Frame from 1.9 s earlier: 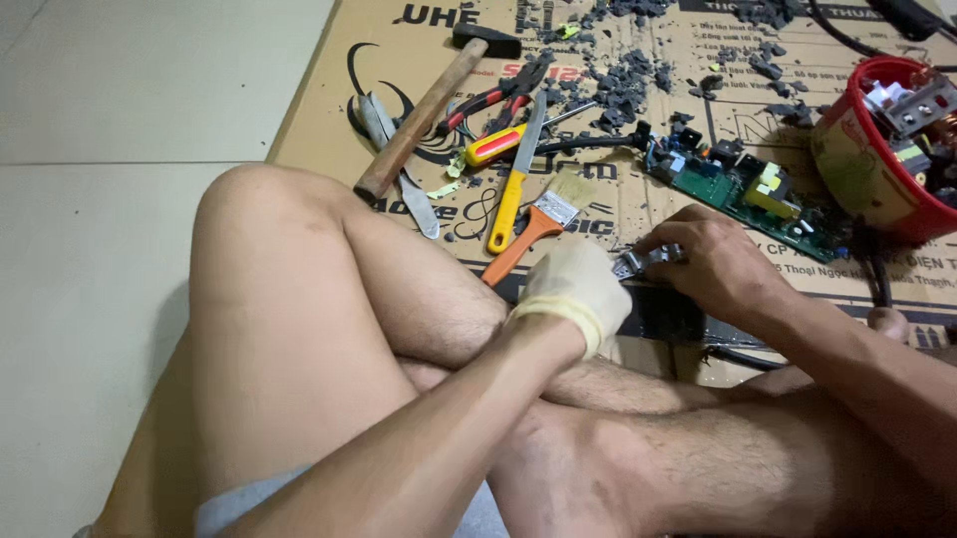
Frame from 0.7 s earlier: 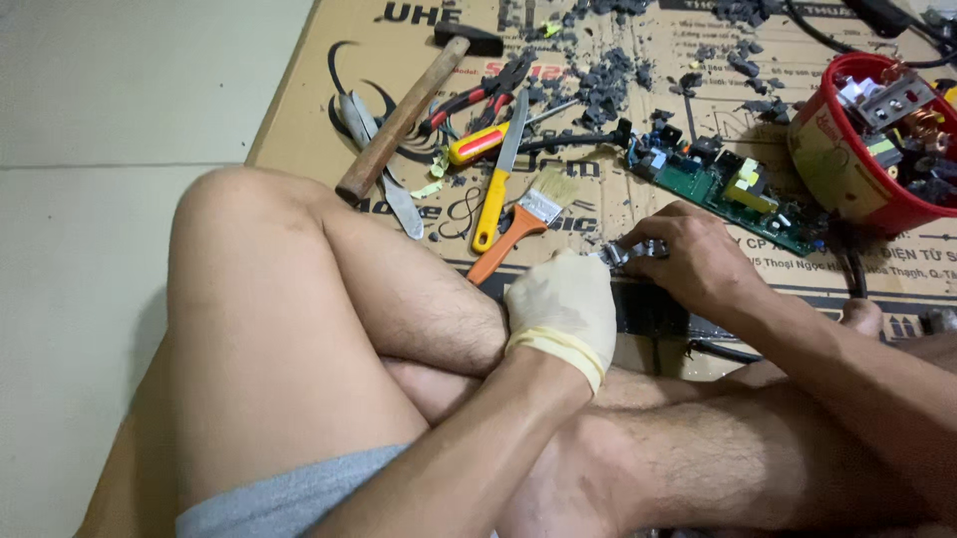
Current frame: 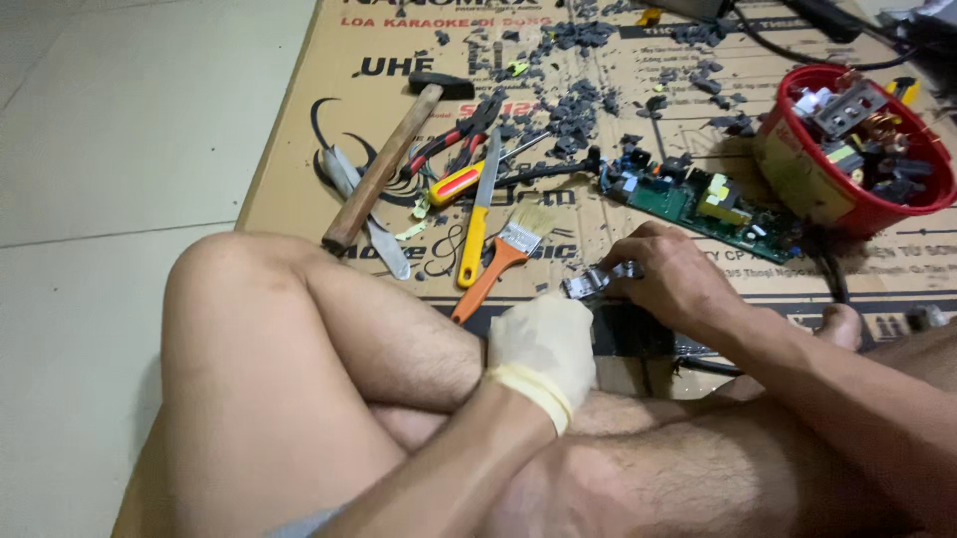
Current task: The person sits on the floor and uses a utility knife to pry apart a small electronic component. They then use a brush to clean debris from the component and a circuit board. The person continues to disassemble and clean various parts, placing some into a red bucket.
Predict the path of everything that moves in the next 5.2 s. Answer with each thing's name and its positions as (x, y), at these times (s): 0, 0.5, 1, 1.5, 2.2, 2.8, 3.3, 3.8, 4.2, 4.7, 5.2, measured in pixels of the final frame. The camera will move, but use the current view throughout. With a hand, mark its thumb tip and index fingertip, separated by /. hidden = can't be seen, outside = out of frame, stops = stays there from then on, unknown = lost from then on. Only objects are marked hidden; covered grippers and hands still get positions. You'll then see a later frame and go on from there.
silver metal heat sink bar: (603, 278) (610, 269) (613, 254) (582, 233) (572, 237) (570, 241) (571, 240) (566, 249) (567, 250) (574, 254) (835, 107)
flathead screwdriver with amber handle: hidden (545, 247) (565, 271) (567, 275) (567, 256) (550, 252) (544, 249) (550, 252) (556, 256) (563, 260) (583, 285)
left hand: (569, 335)/(572, 341) (544, 280)/(545, 275) (569, 289)/(570, 277) (578, 284)/(574, 273) (566, 275)/(569, 263) (547, 282)/(550, 289) (542, 269)/(543, 280) (562, 282)/(561, 289) (542, 268)/(537, 280) (571, 266)/(573, 268) (591, 292)/(591, 299)
right hand: (610, 287)/(606, 272) (610, 254)/(620, 275) (602, 251)/(612, 262) (638, 245)/(627, 236) (602, 265)/(611, 259) (598, 280)/(613, 269) (600, 281)/(614, 269) (608, 280)/(609, 267) (606, 277)/(608, 265) (603, 288)/(611, 277) (797, 150)/(777, 144)

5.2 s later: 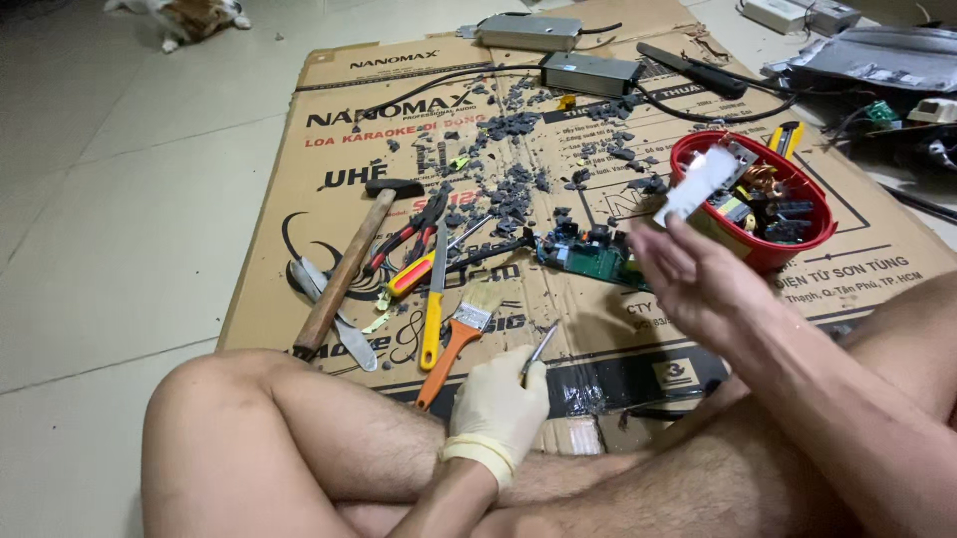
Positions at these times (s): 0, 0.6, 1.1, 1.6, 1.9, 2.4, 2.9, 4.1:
silver metal heat sink bar: (697, 185) (654, 248) (658, 210) (749, 194) stops
flathead screwdriver with amber handle: (535, 356) (526, 367) (541, 372) (533, 392) (527, 390) (511, 424) stops
orange-handled paintbrush: (462, 332) (462, 332) (462, 332) (462, 332) (462, 332) (465, 332) (460, 297) (585, 317)
left hand: (535, 365)/(540, 370) (546, 377)/(547, 378) (547, 381)/(548, 391) (549, 382)/(552, 385) (551, 384)/(557, 385) (467, 356)/(444, 353) (443, 339)/(449, 334) (563, 287)/(565, 292)
right hand: (673, 225)/(660, 220) (668, 262)/(684, 229) (668, 220)/(663, 203) (612, 265)/(614, 243) (621, 299)/(632, 234) (626, 281)/(648, 243) (576, 319)/(562, 297) (552, 430)/(559, 427)

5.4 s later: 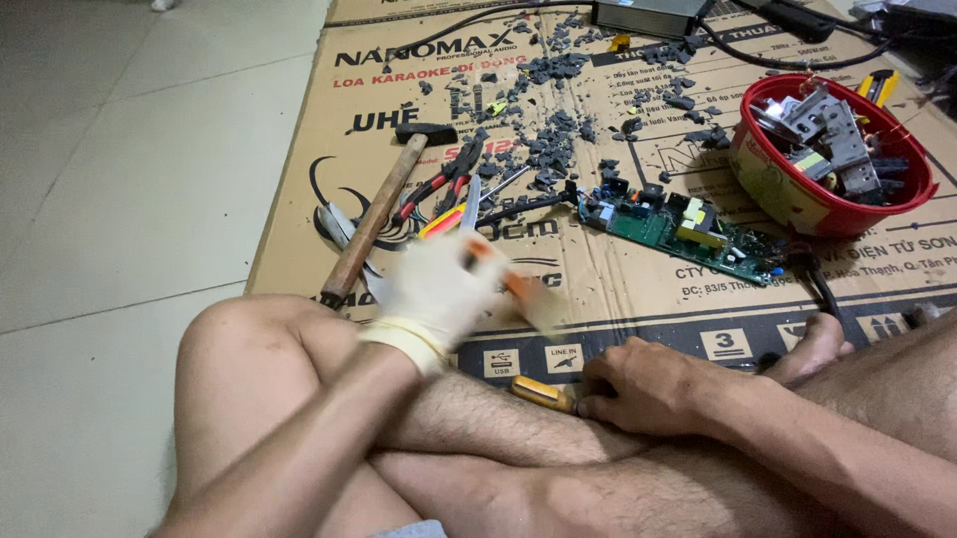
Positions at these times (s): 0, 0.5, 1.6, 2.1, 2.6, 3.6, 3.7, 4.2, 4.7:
flathead screwdriver with amber handle: (568, 400) (568, 400) (568, 400) (568, 400) (568, 400) (568, 400) (568, 400) (545, 359) (502, 329)
orange-handled paintbrush: (511, 281) (483, 277) (479, 254) (486, 241) (513, 275) (442, 192) stops
green circuit board with cables: (677, 233) (677, 233) (677, 233) (677, 233) (667, 226) (671, 235) (672, 235) (592, 291) (601, 291)
yellow-handled knife: (470, 214) (470, 214) (470, 214) (470, 214) (459, 231) (439, 262) (372, 282) stops
left hand: (496, 256)/(496, 262) (472, 251)/(465, 258) (470, 235)/(463, 238) (460, 209)/(465, 208) (484, 248)/(500, 256) (447, 264)/(455, 268) (482, 293)/(489, 289) (545, 363)/(545, 354) (529, 311)/(516, 342)
right hand: (586, 408)/(602, 401) (580, 398)/(590, 399) (603, 352)/(610, 309) (599, 355)/(612, 310) (655, 267)/(693, 189) (673, 243)/(703, 209) (674, 245)/(703, 206) (614, 306)/(625, 248) (673, 319)/(680, 255)

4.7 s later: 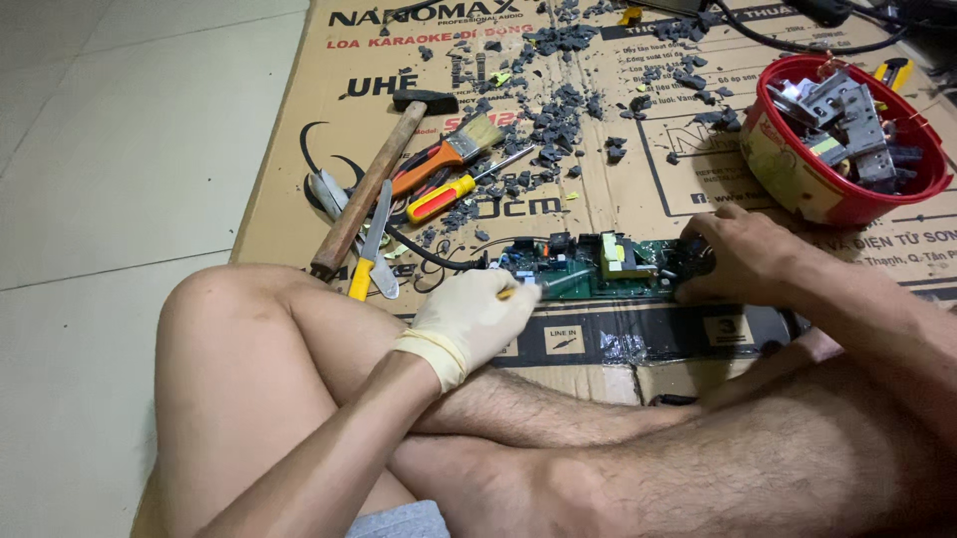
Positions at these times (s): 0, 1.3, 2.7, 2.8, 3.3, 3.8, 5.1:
flathead screwdriver with amber handle: (531, 290) (504, 270) hidden hidden (538, 222) (539, 231) (532, 293)
green circuit board with cables: (606, 269) (590, 268) (594, 269) (593, 267) (592, 269) (594, 269) (595, 285)
left hand: (533, 285)/(517, 317) (494, 277)/(494, 285) (490, 250)/(498, 249) (493, 248)/(498, 247) (518, 220)/(529, 223) (511, 239)/(525, 239) (518, 320)/(520, 314)
right hand: (677, 300)/(685, 236) (568, 296)/(580, 230) (567, 303)/(583, 235) (567, 303)/(583, 232) (579, 272)/(586, 232) (585, 274)/(591, 233) (571, 235)/(575, 247)

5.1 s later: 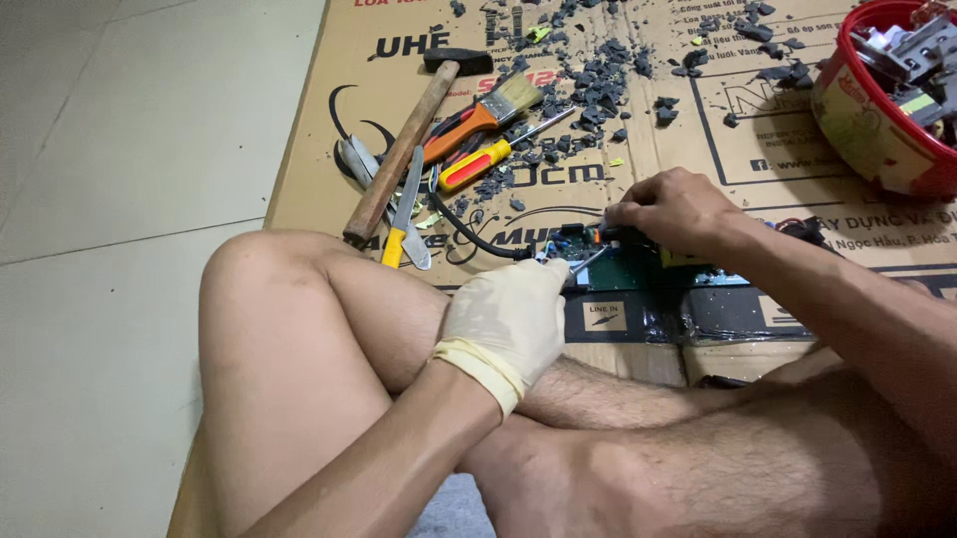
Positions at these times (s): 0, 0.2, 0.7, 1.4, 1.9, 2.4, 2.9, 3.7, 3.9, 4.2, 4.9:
flathead screwdriver with amber handle: (577, 267) (575, 267) (578, 261) (562, 321) stops
small gray metal plate: (610, 218) (610, 219) (653, 151) (578, 230) (573, 230) (583, 228) (580, 234) (592, 222) (586, 217) (572, 232) (629, 176)
left hand: (557, 295)/(558, 289) (553, 300)/(557, 290) (568, 299)/(562, 285) (575, 236)/(574, 231) (577, 240)/(578, 252) (593, 233)/(584, 230) (584, 245)/(584, 247) (571, 229)/(589, 215) (550, 214)/(557, 200) (576, 246)/(575, 244) (633, 198)/(633, 187)
right hand: (613, 206)/(617, 219) (619, 200)/(623, 212) (660, 160)/(654, 160) (583, 234)/(582, 228) (588, 228)/(580, 228) (584, 217)/(582, 232) (577, 224)/(570, 247) (588, 196)/(582, 234) (593, 213)/(595, 228) (579, 232)/(589, 252) (644, 178)/(626, 191)

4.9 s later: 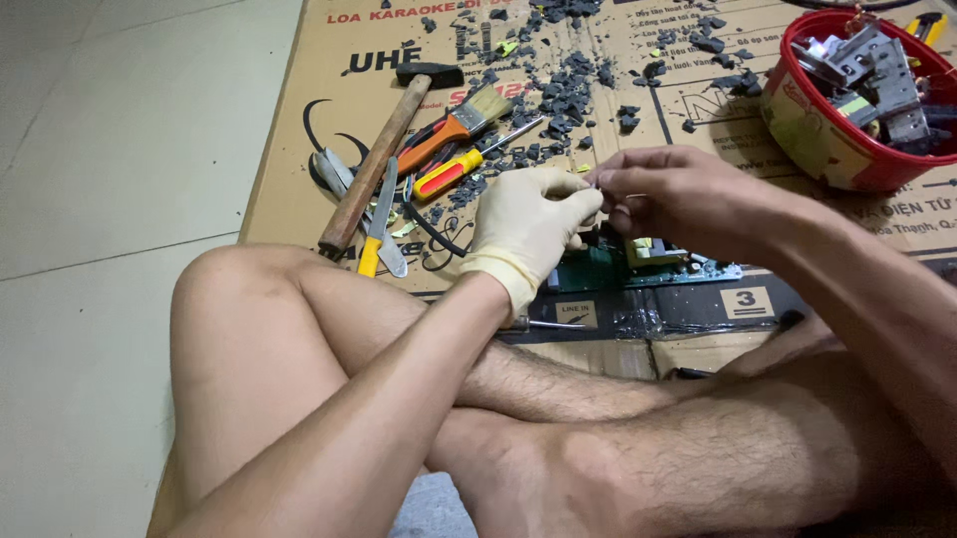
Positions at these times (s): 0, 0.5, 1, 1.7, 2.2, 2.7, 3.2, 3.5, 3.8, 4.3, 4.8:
flathead screwdriver with amber handle: (532, 323) (532, 323) (533, 321) (536, 256) hidden hidden hidden hidden hidden hidden hidden
green circuit board with cables: (628, 265) (628, 265) (628, 265) (612, 264) (619, 263) (619, 261) (614, 251) (620, 251) (617, 247) (623, 240) (608, 238)
small gray metal plate: (592, 181) (844, 13) hidden hidden hidden hidden hidden hidden hidden hidden hidden
left hand: (597, 201)/(596, 191) (521, 291)/(534, 278) (506, 298)/(506, 307) (515, 242)/(519, 271) (548, 214)/(539, 222) (613, 200)/(600, 212) (535, 233)/(521, 234) (563, 176)/(551, 177) (622, 176)/(608, 180) (546, 189)/(527, 197) (520, 218)/(511, 237)
right hand: (606, 182)/(590, 195) (816, 45)/(843, 41) (597, 246)/(600, 214) (582, 237)/(593, 225) (589, 273)/(604, 222) (589, 276)/(611, 229) (591, 273)/(602, 226) (592, 274)/(604, 227) (591, 281)/(607, 230) (591, 277)/(601, 232) (578, 270)/(600, 230)

